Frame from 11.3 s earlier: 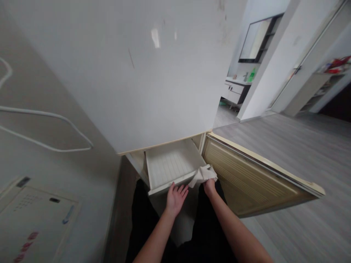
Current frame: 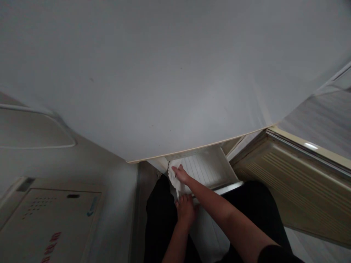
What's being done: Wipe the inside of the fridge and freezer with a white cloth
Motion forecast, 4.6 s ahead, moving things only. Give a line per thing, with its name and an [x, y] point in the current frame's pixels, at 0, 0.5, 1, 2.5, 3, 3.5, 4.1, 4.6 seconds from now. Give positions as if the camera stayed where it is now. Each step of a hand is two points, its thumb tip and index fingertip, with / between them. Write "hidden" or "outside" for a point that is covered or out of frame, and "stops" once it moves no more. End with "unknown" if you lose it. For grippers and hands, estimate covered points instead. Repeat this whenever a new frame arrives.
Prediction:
white cloth: [174, 177] [175, 183] [175, 190] [222, 167] [224, 172] [227, 177] [221, 162] hidden
left hand: [195, 205]/[191, 197] [195, 205]/[191, 196] [187, 212]/[187, 211] [199, 212]/[195, 196] [199, 210]/[195, 196] [199, 211]/[195, 194] [199, 206]/[194, 193] [201, 204]/[196, 194]

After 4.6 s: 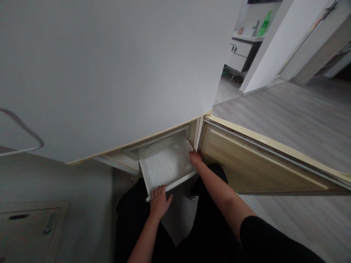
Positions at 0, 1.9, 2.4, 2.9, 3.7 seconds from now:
white cloth: hidden [146, 189] [163, 185] [168, 179] [196, 175]
left hand: [170, 194]/[166, 187] [159, 205]/[146, 194] [163, 201]/[155, 190] [163, 201]/[157, 190] [168, 205]/[165, 190]

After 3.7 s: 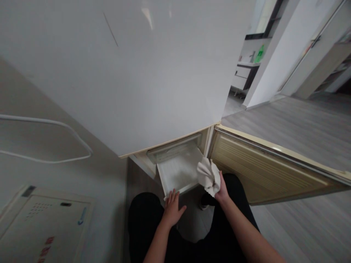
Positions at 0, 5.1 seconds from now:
white cloth: [208, 176] [189, 186]
left hand: [184, 205]/[180, 192] [189, 199]/[181, 192]
right hand: [215, 171]/[206, 172] [189, 178]/[187, 179]

